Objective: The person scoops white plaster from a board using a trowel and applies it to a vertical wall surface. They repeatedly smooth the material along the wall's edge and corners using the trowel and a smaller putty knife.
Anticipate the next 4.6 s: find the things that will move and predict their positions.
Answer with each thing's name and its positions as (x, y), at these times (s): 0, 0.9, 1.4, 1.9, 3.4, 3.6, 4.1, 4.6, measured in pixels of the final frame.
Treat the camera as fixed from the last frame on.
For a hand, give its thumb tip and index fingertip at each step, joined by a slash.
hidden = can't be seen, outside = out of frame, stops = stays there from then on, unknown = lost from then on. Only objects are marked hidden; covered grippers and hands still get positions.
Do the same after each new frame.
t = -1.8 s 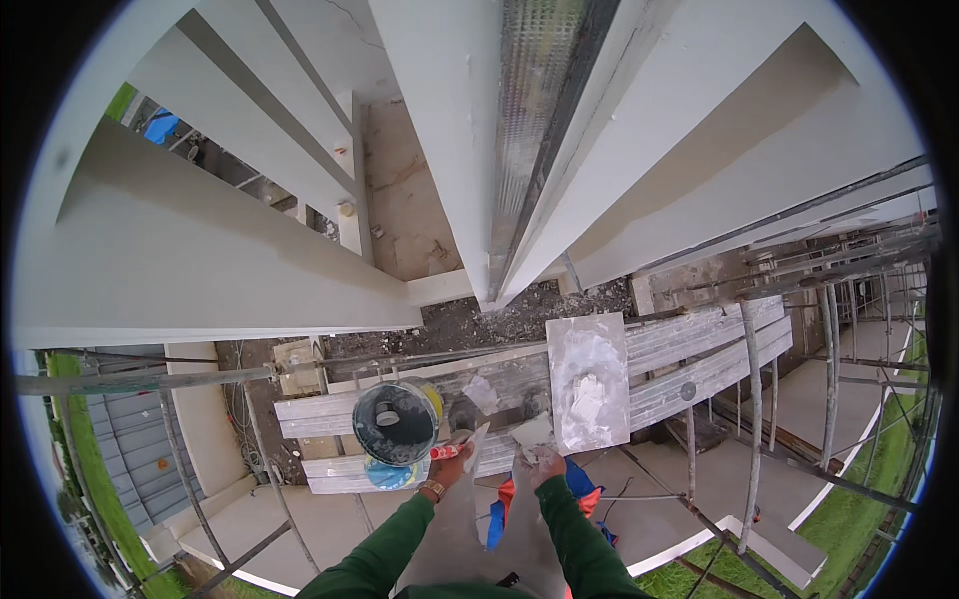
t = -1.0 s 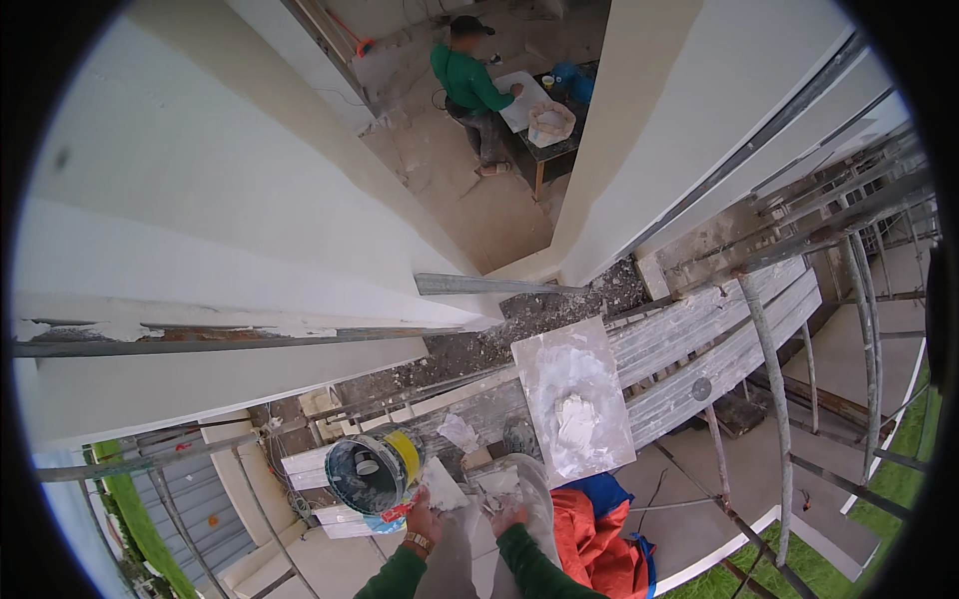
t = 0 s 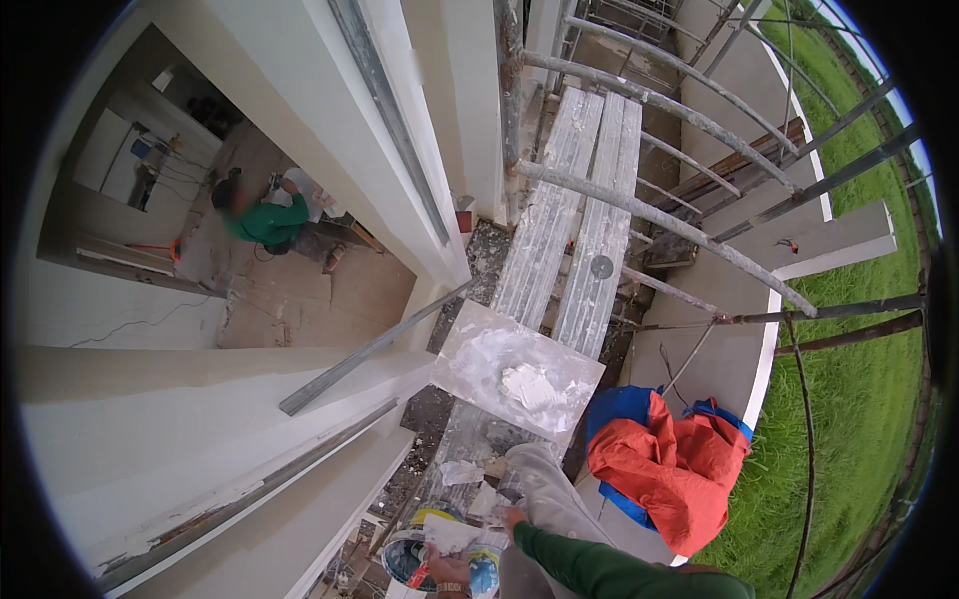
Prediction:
putty knife with orange handle: (445, 541) (450, 501) (442, 508) (428, 523) (474, 493) (474, 485) (472, 495) (470, 504)
flat rectangular steel trowel: (487, 503) (464, 500) (479, 498) (478, 500) (498, 495) (517, 481) (477, 497) (487, 498)
left hand: (423, 541)/(434, 530) (433, 496)/(443, 489) (422, 507)/(432, 496) (410, 521)/(417, 510) (465, 491)/(470, 477) (464, 484)/(469, 470) unknown
right hand: (494, 511)/(487, 512) (456, 511)/(453, 512) (473, 508)/(469, 507) (473, 514)/(469, 507) (504, 514)/(508, 496) (511, 502)/(517, 488) (474, 514)/(469, 509) (483, 508)/(481, 504)

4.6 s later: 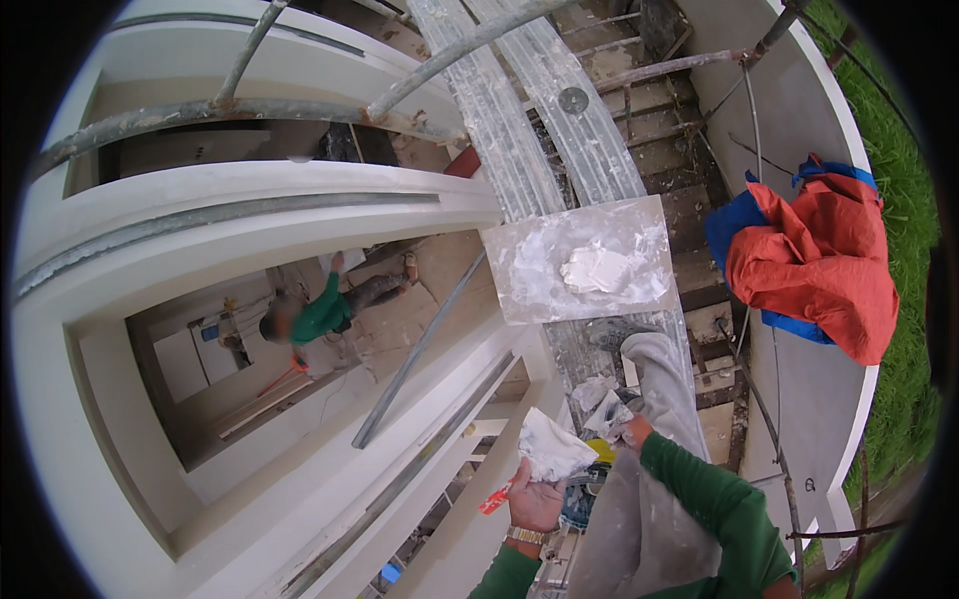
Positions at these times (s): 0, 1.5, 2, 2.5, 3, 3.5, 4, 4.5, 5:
putty knife with orange handle: (544, 454) (551, 447) (571, 440) (558, 397) (538, 383) (550, 397) (544, 393) stops
flat rectangular steel trowel: (608, 416) (577, 330) (531, 395) (517, 486) (433, 385) (601, 252) (633, 260) (639, 270) (597, 256)
left hand: (525, 459)/(536, 439) (543, 458)/(550, 443) (565, 447)/(569, 433) (557, 410)/(559, 396) (530, 395)/(530, 379) (541, 412)/(544, 395) (536, 407)/(539, 391) stops
right hand: (607, 431)/(605, 426) (584, 331)/(577, 330) (539, 404)/(532, 396) (533, 487)/(510, 475) (448, 385)/(437, 385) (611, 255)/(596, 247) (644, 255)/(637, 255) (648, 264)/(642, 265) (609, 272)/(606, 266)

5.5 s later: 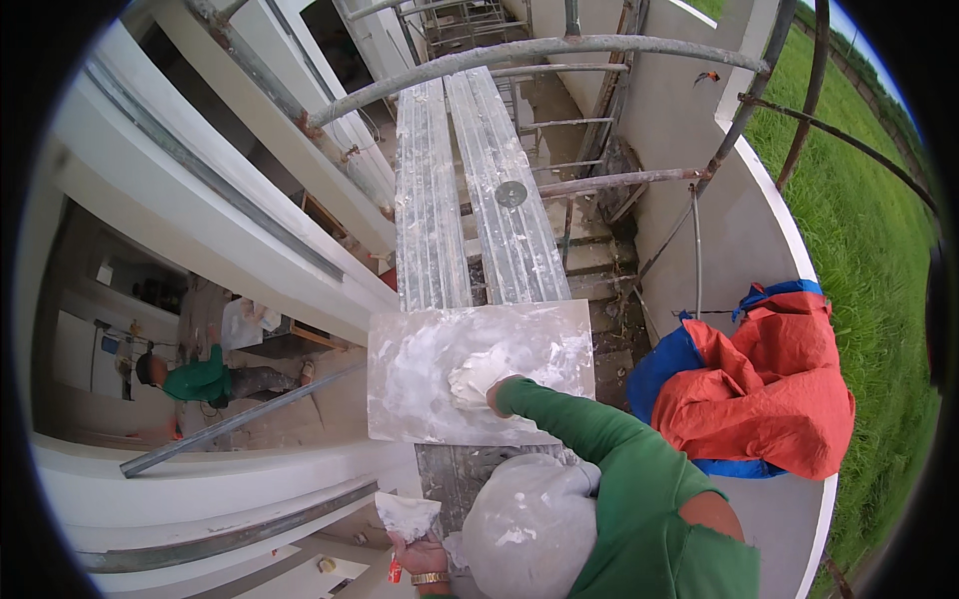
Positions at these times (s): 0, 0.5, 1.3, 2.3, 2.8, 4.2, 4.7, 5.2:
putty knife with orange handle: (405, 521) (413, 506) (435, 440) (421, 447) (428, 474) (378, 538) (387, 534) (405, 514)
flat rectangular steel trowel: (482, 389) (479, 392) (468, 402) (466, 430) (459, 411) (475, 438) (479, 440) (471, 440)
left hand: (387, 532)/(393, 511) (393, 519)/(399, 502) (417, 452)/(429, 433) (425, 461)/(417, 451) (428, 484)/(426, 474) (374, 555)/(366, 536) (381, 550)/(378, 529) (407, 532)/(401, 517)
right hand: (501, 405)/(505, 406) (486, 397)/(479, 392) (483, 415)/(445, 398) (487, 427)/(474, 423) (473, 414)/(445, 400) (500, 444)/(492, 445) (483, 437)/(472, 431) (485, 442)/(477, 438)

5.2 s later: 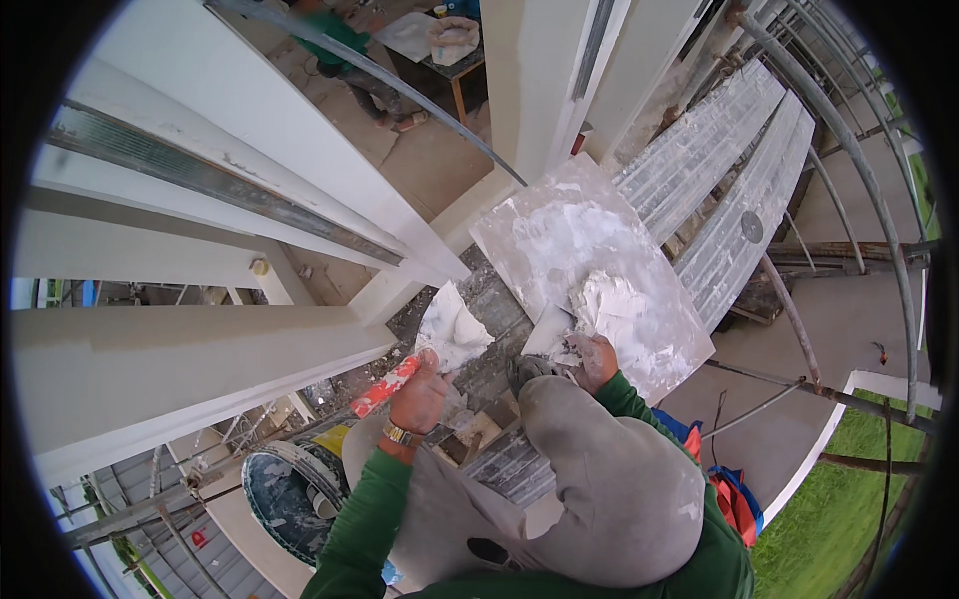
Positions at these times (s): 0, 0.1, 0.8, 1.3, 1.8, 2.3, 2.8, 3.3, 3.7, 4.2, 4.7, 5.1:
putty knife with orange handle: (444, 335) (448, 336) (430, 339) (435, 340) (409, 337) (344, 308) (231, 260) (185, 244) (206, 261) (261, 284) (237, 256) (185, 253)
flat rectangular steel trowel: (556, 335) (558, 334) (565, 345) (549, 355) (582, 333) (605, 187) (535, 72) (242, 150) (259, 150) hidden hidden hidden
left hand: (429, 354)/(433, 333) (434, 355)/(439, 332) (409, 353)/(421, 324) (415, 343)/(436, 322) (387, 345)/(413, 316) (318, 325)/(351, 280) (212, 295)/(239, 227) (185, 273)/(190, 219) (215, 277)/(211, 219) (225, 304)/(257, 242) (225, 293)/(225, 235) (171, 295)/(189, 237)
right hand: (566, 351)/(561, 340) (566, 349)/(565, 338) (557, 366)/(562, 347) (566, 371)/(558, 362) (575, 304)/(570, 298) (634, 185)/(634, 185) (574, 53)/(544, 39) (265, 119)/(253, 126) (280, 116)/(266, 119) unknown

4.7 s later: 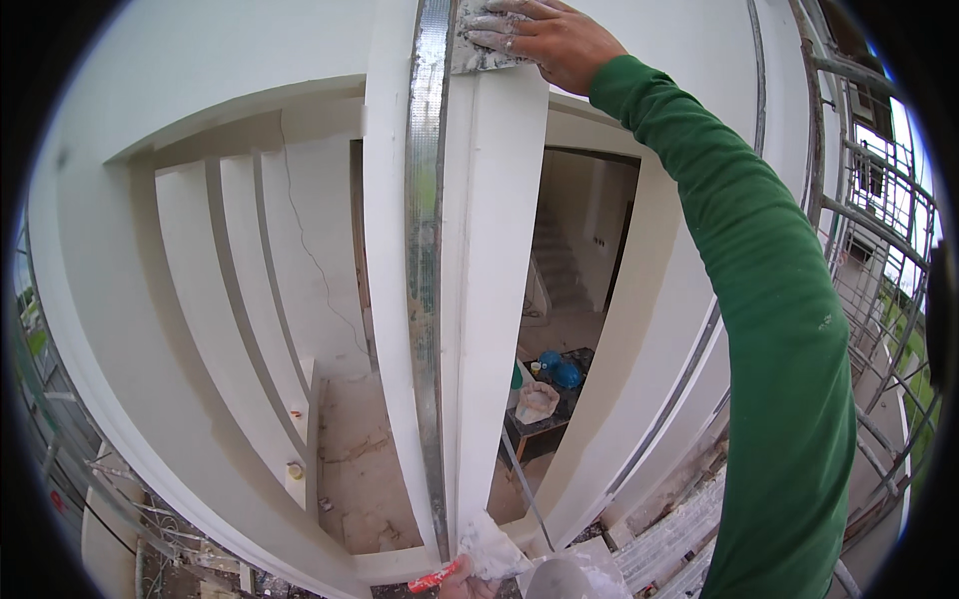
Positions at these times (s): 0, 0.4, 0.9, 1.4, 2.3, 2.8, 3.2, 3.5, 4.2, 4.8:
putty knife with orange handle: (482, 553) (442, 531) (432, 557) outside outside outside (363, 552) (403, 580) (424, 580) (433, 570)
flat rectangular steel trowel: (485, 37) (616, 255) (473, 550) (510, 525) (511, 79) (570, 96) (462, 539) (442, 571) (469, 557) (471, 553)
left hand: (466, 560)/(480, 543) (432, 543)/(437, 521) (439, 572)/(430, 546) outside outside outside (360, 578)/(366, 561) outside/(398, 578) (393, 585)/(415, 568) (398, 573)/(427, 560)
right hand: (535, 41)/(476, 29) (628, 287)/(612, 251) (493, 550)/(479, 548) (531, 531)/(517, 516) (558, 94)/(512, 83) (613, 112)/(575, 90) (490, 539)/(471, 523) (466, 571)/(454, 567) (492, 577)/(482, 546) (496, 567)/(470, 552)

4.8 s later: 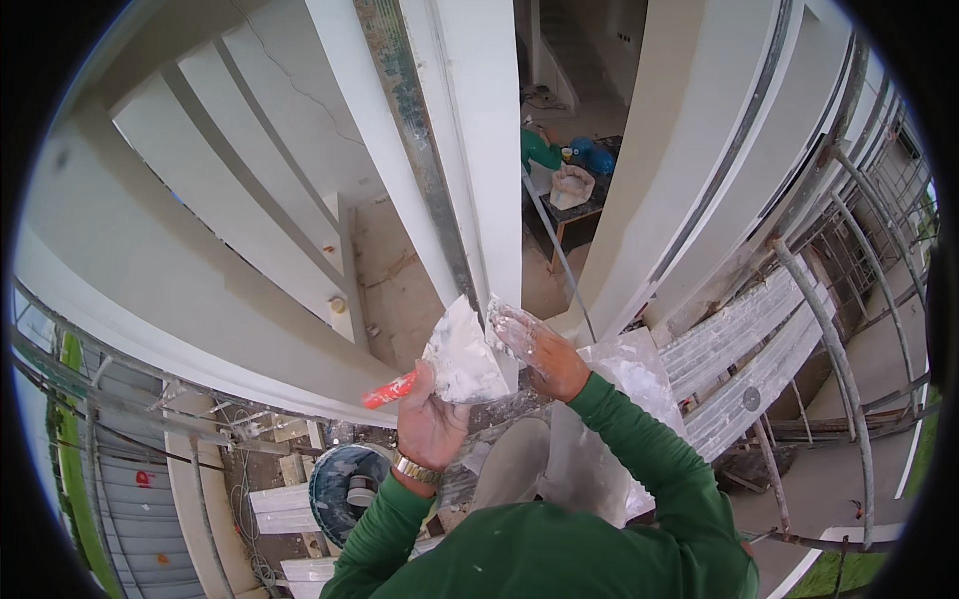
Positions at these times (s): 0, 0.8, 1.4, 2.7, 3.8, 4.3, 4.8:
putty knife with orange handle: (456, 356) (418, 373) (410, 379) (522, 401) (560, 425) (575, 398) (571, 409)
flat rectangular steel trowel: (502, 332) (595, 153) outside (680, 438) (638, 465) (598, 417) (600, 407)
left hand: (414, 366)/(448, 345) (425, 390)/(422, 386) (400, 393)/(401, 392) (505, 405)/(512, 389) (548, 413)/(563, 410) (561, 389)/(582, 385) (551, 396)/(574, 393)
right hand: (534, 351)/(498, 330) (607, 179)/(595, 142) outside (683, 456)/(680, 446) (643, 473)/(638, 461) (609, 443)/(602, 423) (602, 417)/(599, 396)

